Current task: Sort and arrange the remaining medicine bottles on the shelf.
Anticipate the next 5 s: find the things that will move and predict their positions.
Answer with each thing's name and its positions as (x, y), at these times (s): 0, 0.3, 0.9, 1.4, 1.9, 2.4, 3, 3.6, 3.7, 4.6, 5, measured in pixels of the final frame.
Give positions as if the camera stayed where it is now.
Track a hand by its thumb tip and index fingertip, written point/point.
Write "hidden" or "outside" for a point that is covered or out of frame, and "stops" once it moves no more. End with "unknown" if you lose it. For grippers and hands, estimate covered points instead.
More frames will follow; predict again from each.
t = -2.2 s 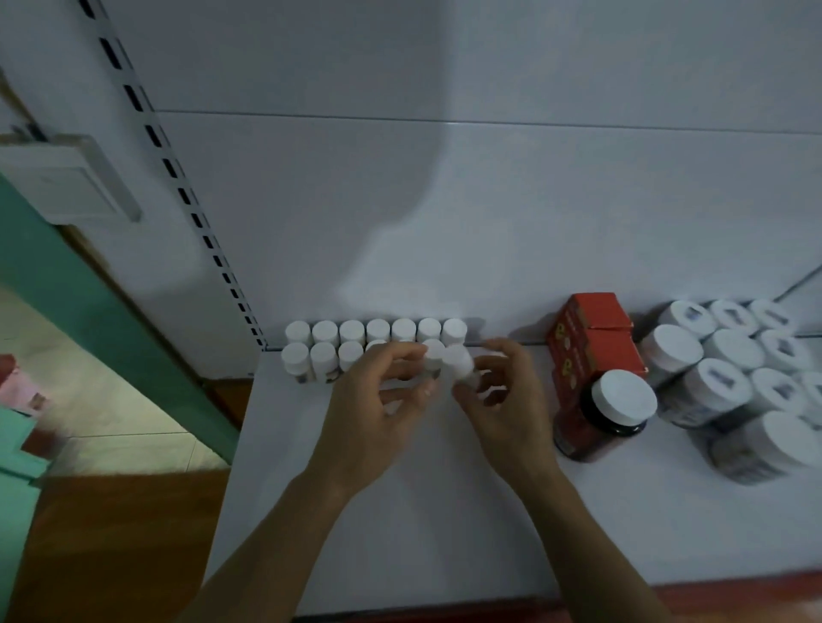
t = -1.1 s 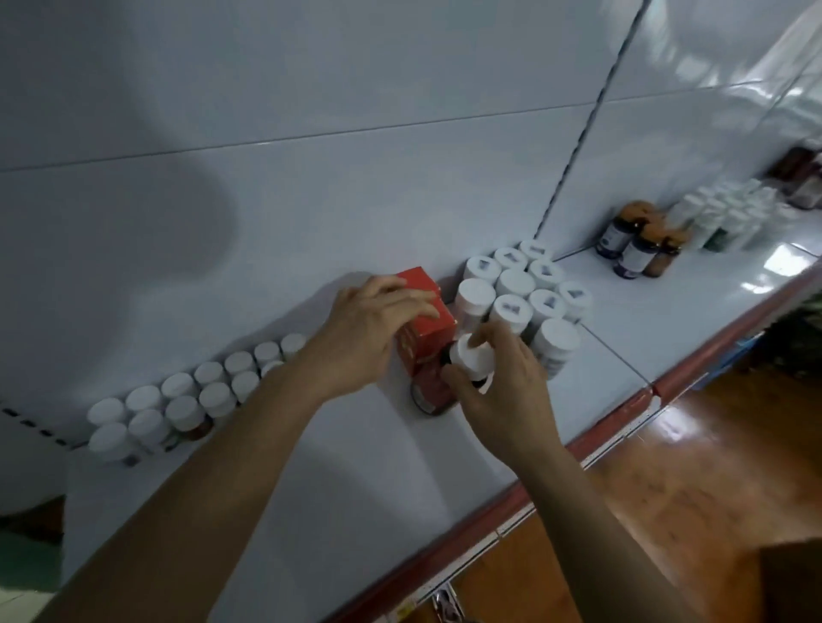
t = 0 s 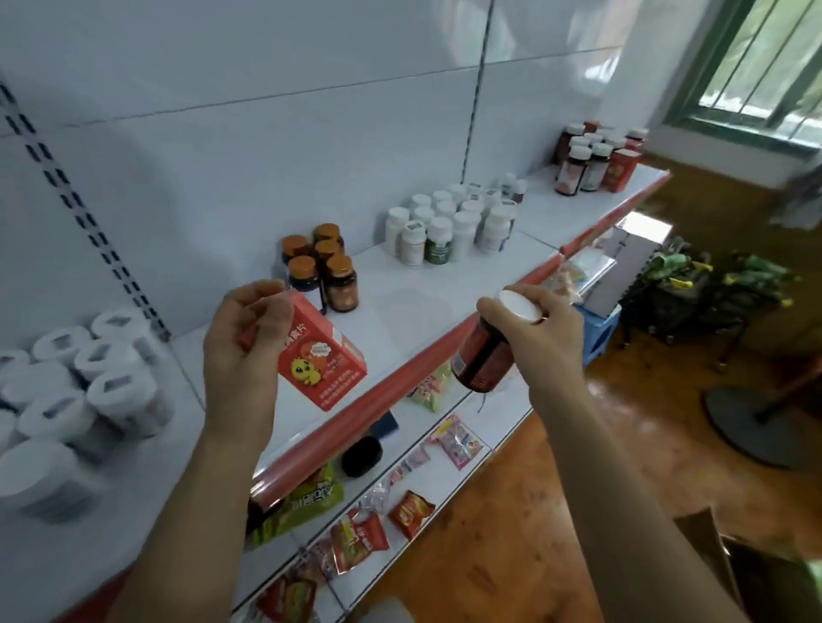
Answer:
red medicine box: (316, 355) (476, 259) (562, 176) (587, 179) (580, 181) stops
dark bottle with white cap and red label: (495, 342) (594, 281) (647, 184) (613, 177) stops
small pill bottle with dark red label: (519, 191) (519, 191) (519, 191) (519, 191) (520, 191) (528, 166) (407, 422) hidden hidden outside outside
small white pill bottle: (509, 185) (509, 185) (509, 185) (509, 185) (509, 185) (513, 161) (398, 275) outside outside outside outside
left hand: (285, 300)/(279, 290) (485, 226)/(472, 217) (583, 158)/(568, 148) (608, 167)/(596, 158) (525, 188)/(528, 180) (536, 153)/(531, 147) (421, 404)/(409, 390) unknown
right hand: (482, 297)/(501, 291) (592, 241)/(602, 242) (656, 148)/(660, 152) (618, 154)/(626, 143) (532, 150)/(519, 144) (515, 155)/(510, 155) (393, 265)/(401, 272) outside outside outside outside

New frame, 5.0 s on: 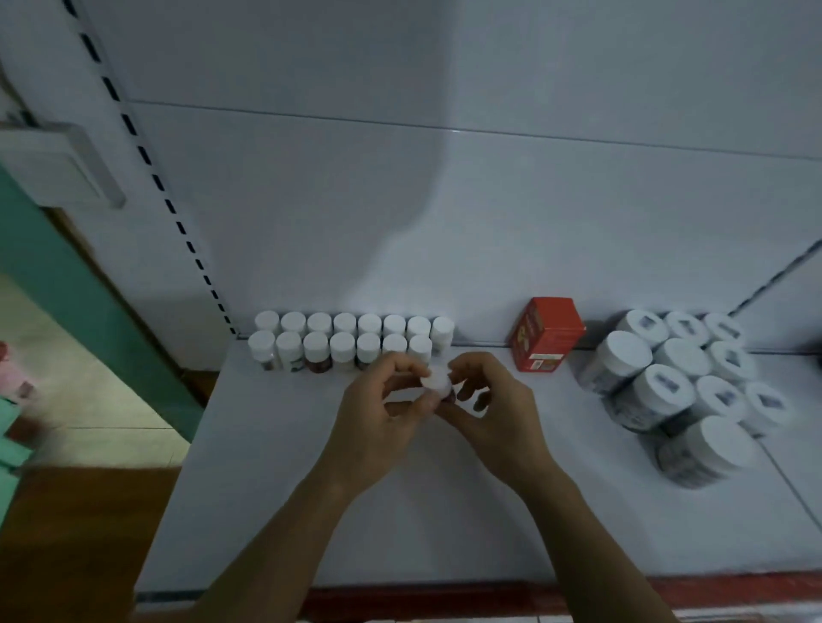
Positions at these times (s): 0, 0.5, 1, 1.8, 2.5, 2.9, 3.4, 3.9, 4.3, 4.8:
red medicine box: (547, 334) (547, 334) (540, 334) outside outside outside outside outside stops
small pill bottle with dark red label: (438, 384) (444, 353) (434, 352) stops
left hand: (437, 393)/(428, 382) (388, 413)/(386, 381) (416, 422)/(421, 404) (686, 396)/(699, 377) outside outside outside outside outside outside
right hand: (430, 403)/(446, 373) (436, 370)/(454, 344) (541, 311)/(579, 298) outside outside outside outside outside outside outside

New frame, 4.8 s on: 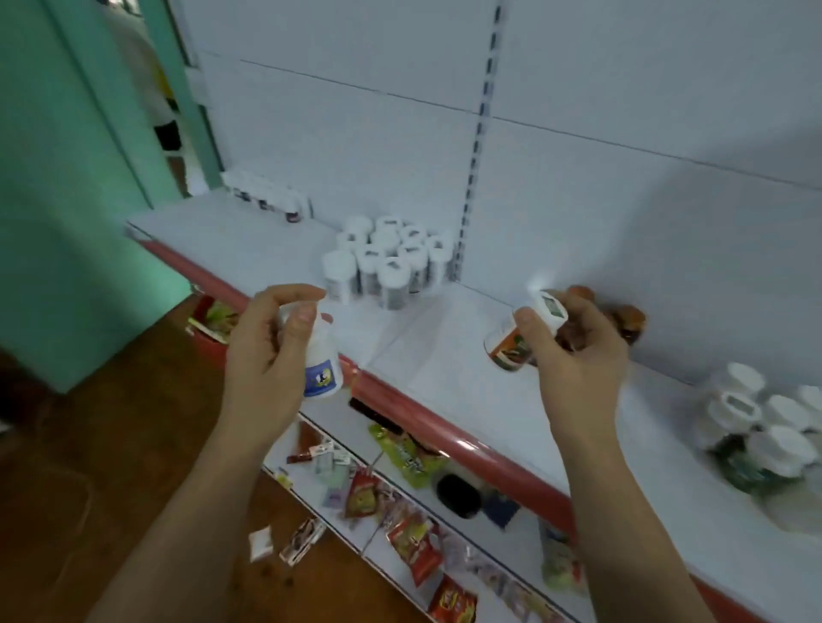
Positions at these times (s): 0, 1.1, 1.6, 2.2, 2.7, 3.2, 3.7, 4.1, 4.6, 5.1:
white bottle with blue label: (315, 356) (209, 225) (242, 218) (279, 220) stops
white bottle with orange and green label: (527, 330) (287, 220) (307, 208) stops
wide white jar with plain lid: hidden (348, 232) (348, 232) (348, 232) (348, 229) (394, 208) (624, 416) (657, 415) (639, 420) (639, 420)
wide white jar with sticker on lid: (336, 243) (336, 243) (336, 243) (336, 243) (331, 226) (478, 307) (742, 496) (790, 521) outside outside
white bottle with orange and green label: (724, 420) (724, 420) (724, 420) (724, 420) (724, 420) (724, 420) (724, 420) (724, 420) (704, 405) (674, 315)
left hand: (304, 305)/(319, 297) (200, 210)/(200, 192) (232, 205)/(239, 191) (264, 209)/(276, 197) (339, 234)/(345, 219) (387, 200)/(402, 178) (610, 417)/(662, 408) (659, 423)/(691, 413) (723, 420)/(738, 398) (677, 302)/(687, 273)
right hand: (525, 311)/(540, 299) (278, 204)/(283, 191) (291, 196)/(298, 190) (334, 208)/(351, 200) (321, 228)/(340, 211) (484, 299)/(516, 299) (721, 487)/(787, 486) outside outside outside

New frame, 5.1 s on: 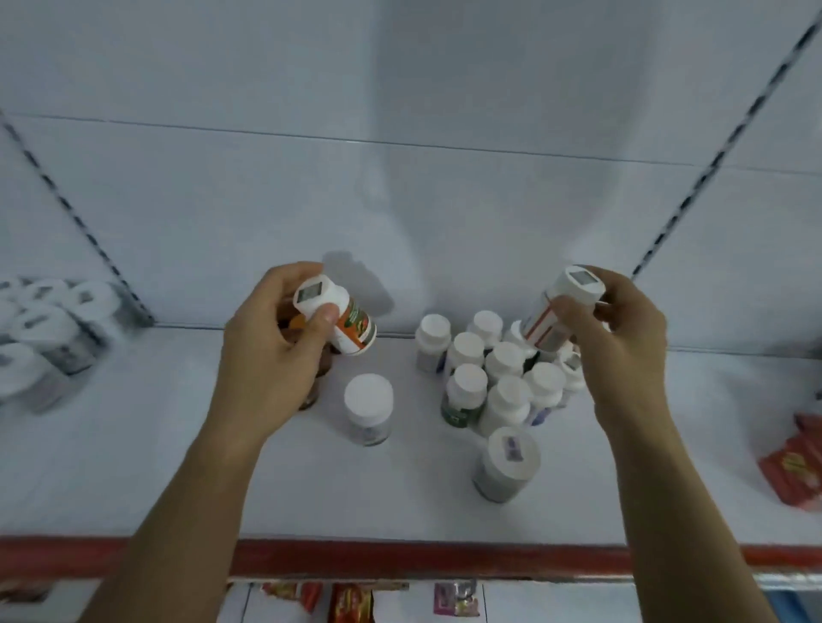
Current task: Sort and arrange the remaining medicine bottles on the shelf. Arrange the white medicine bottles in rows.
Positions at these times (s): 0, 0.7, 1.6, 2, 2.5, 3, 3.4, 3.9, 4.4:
white bottle with orange and green label: (334, 315) outside outside outside outside outside stops
white bottle with red-bordered label: (563, 308) outside outside outside stops
left hand: (327, 304)/(320, 270) outside outside outside outside outside outside outside outside
right hand: (560, 301)/(569, 269) outside outside outside outside outside outside outside outside

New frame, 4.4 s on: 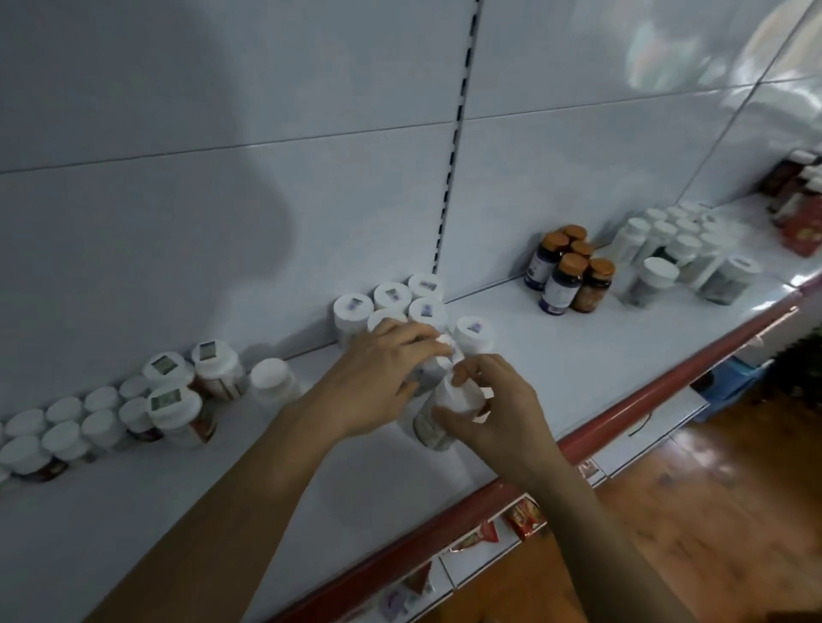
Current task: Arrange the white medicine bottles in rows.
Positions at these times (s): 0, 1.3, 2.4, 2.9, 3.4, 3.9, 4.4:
wide white jar with sticker on lid: (437, 358) (696, 239) (655, 257) stops
wide white jar with plain lid: (448, 410) (775, 246) (725, 251) (725, 251) hidden hidden hidden
white bottle with red-bordered label: hidden (748, 209) (741, 212) (763, 186) (711, 259) outside outside
white bottle with orange and green label: hidden (754, 194) (711, 217) (739, 203) (716, 196) (565, 361) (329, 438)
left hand: (419, 380)/(448, 349) (731, 238)/(734, 219) (719, 221)/(722, 208) (735, 184)/(732, 171) (705, 249)/(690, 231) outside outside
right hand: (437, 412)/(456, 385) (801, 223)/(817, 219) (709, 219)/(711, 206) (739, 188)/(737, 181) (725, 175)/(725, 163) (571, 348)/(565, 319) (315, 428)/(319, 393)

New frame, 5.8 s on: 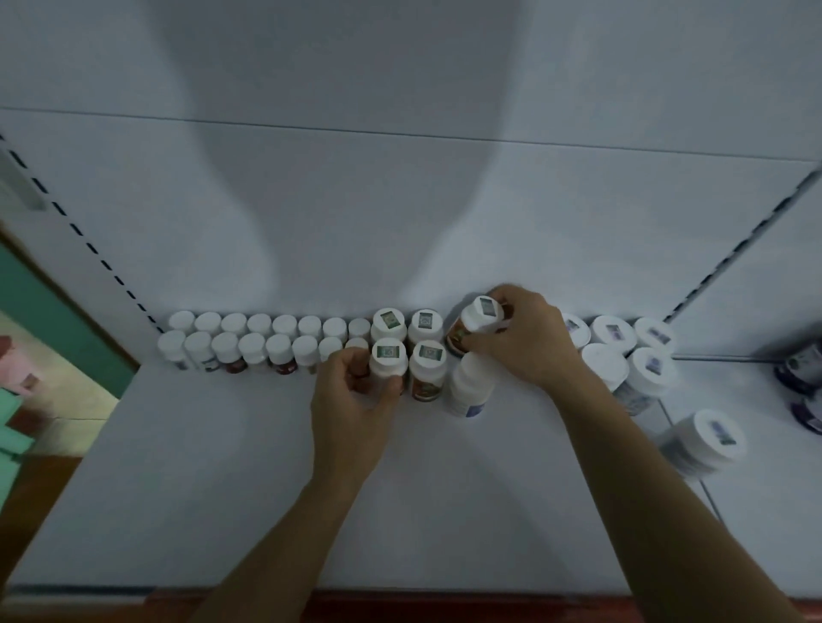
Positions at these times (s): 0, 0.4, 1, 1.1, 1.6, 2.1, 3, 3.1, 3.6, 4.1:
white bottle with blue label: (471, 385) (471, 385) (468, 379) (469, 371) (463, 369) (463, 369) (463, 369) (463, 369) hidden hidden
wide white jar with plain lid: (601, 369) (601, 369) (601, 369) (601, 369) (601, 369) (587, 374) (570, 427) (576, 421) outside outside
wide white jar with sticker on lid: (646, 379) (646, 379) (646, 379) (646, 379) (646, 379) (638, 380) outside outside outside outside
left hand: (398, 376)/(372, 359) (405, 386)/(374, 363) (401, 385)/(372, 367) (400, 387)/(371, 367) (367, 414)/(354, 413) (591, 396)/(596, 362) (621, 422)/(620, 410) (625, 407)/(622, 393) outside outside
right hand: (461, 338)/(480, 313) (456, 331)/(463, 322) (459, 399)/(479, 356) (459, 392)/(479, 351) (525, 391)/(546, 354) (630, 380)/(653, 371) outside outside outside outside

